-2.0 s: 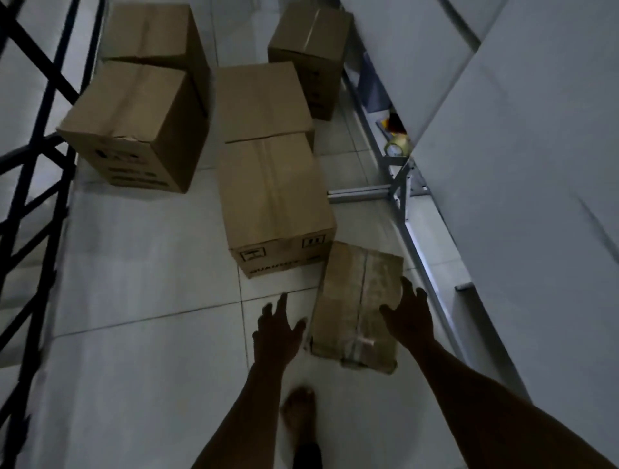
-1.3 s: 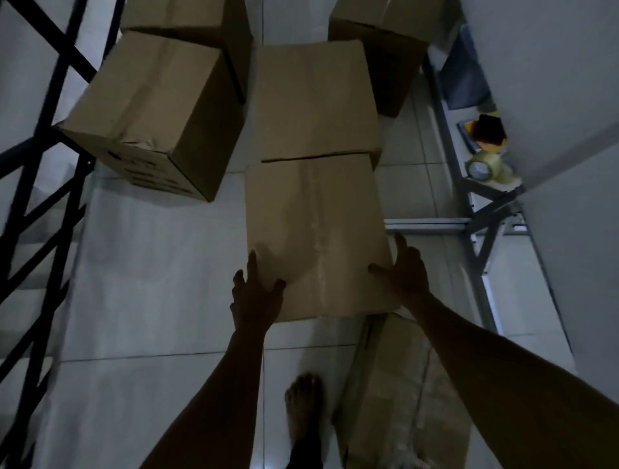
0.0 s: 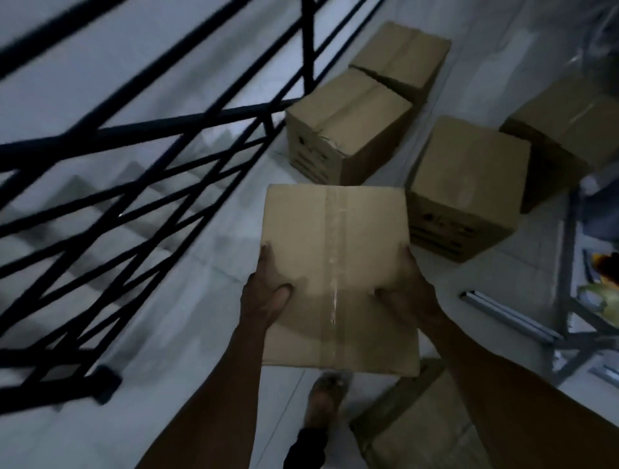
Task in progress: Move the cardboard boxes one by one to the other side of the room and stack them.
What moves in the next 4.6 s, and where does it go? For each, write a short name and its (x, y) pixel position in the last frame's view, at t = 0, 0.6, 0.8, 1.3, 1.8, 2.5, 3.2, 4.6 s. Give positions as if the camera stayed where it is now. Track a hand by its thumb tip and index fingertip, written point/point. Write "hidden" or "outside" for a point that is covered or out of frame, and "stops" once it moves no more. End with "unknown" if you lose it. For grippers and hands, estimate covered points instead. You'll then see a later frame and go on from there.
cardboard box with handling symbols: (337, 278) outside outside hidden hidden hidden outside hidden
left hand: (283, 289)/(253, 248) outside unknown
right hand: (365, 294)/(400, 246) outside outside unknown

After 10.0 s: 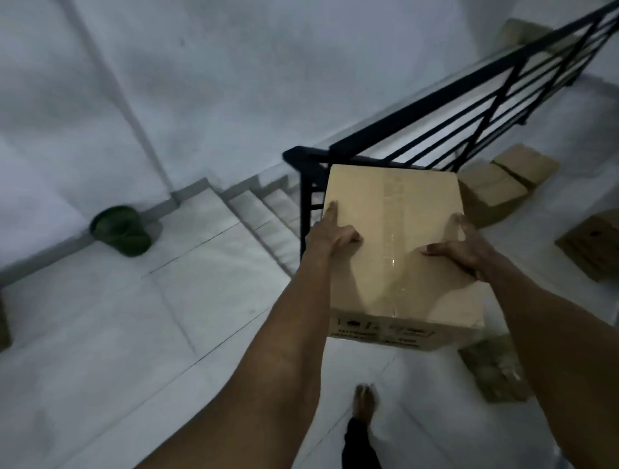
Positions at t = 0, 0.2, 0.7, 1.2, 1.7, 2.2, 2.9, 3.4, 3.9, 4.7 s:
taped cardboard box with printed side: (399, 253) (293, 273) (61, 280) outside outside outside outside outside outside outside
left hand: (350, 236)/(323, 203) (235, 262)/(207, 230) outside outside outside outside outside outside outside outside
right hand: (412, 250)/(449, 215) (297, 268)/(336, 224) (60, 268)/(111, 224) outside/(1, 220) outside/(8, 237) outside/(17, 241) (2, 274)/(19, 249) (5, 275)/(21, 251) (4, 274)/(20, 253) (8, 289)/(35, 268)

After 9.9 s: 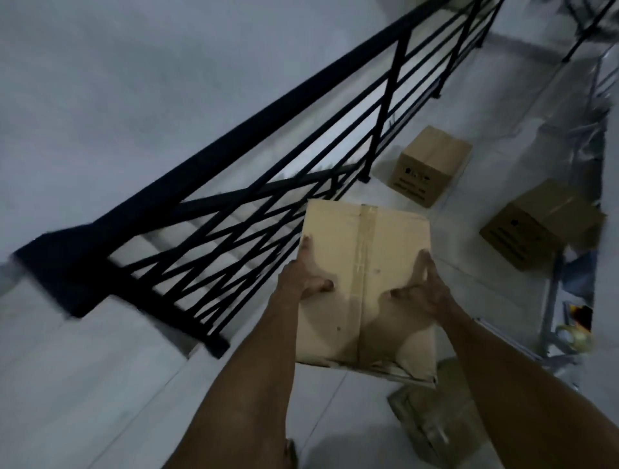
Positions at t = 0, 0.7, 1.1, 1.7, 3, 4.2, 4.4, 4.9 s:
cardboard box with torn edge: (364, 290) outside outside outside outside outside hidden hidden
left hand: (336, 285)/(304, 237) outside outside outside outside outside outside (244, 353)/(245, 299)
right hand: (391, 301)/(421, 259) outside outside outside outside outside outside (278, 369)/(333, 357)

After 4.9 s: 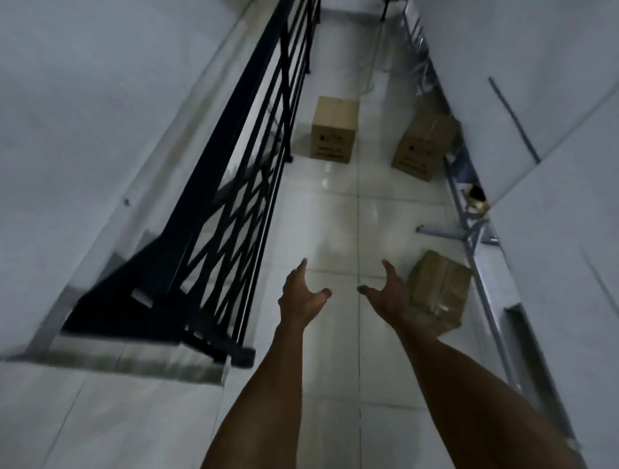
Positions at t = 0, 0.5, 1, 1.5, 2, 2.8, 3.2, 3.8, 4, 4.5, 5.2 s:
cardboard box with glossy taped seam: (334, 129) (334, 129) (334, 129) (335, 127) (333, 143) (343, 115) (353, 112) (345, 176) (335, 217) (275, 361) outside
left hand: (334, 281)/(306, 252) (356, 119)/(337, 109) (332, 75)/(319, 72) (326, 100)/(317, 97) (326, 111)/(317, 105) (334, 82)/(322, 74) (341, 76)/(323, 65) (337, 164)/(304, 153) (328, 227)/(288, 218) outside outside
right hand: (359, 281)/(387, 256) (377, 119)/(396, 107) (351, 78)/(364, 72) (347, 102)/(356, 100) (346, 114)/(356, 109) (361, 80)/(372, 75) (377, 71)/(388, 61) (389, 147)/(394, 127) (384, 197)/(385, 168) (337, 396)/(316, 330) outside

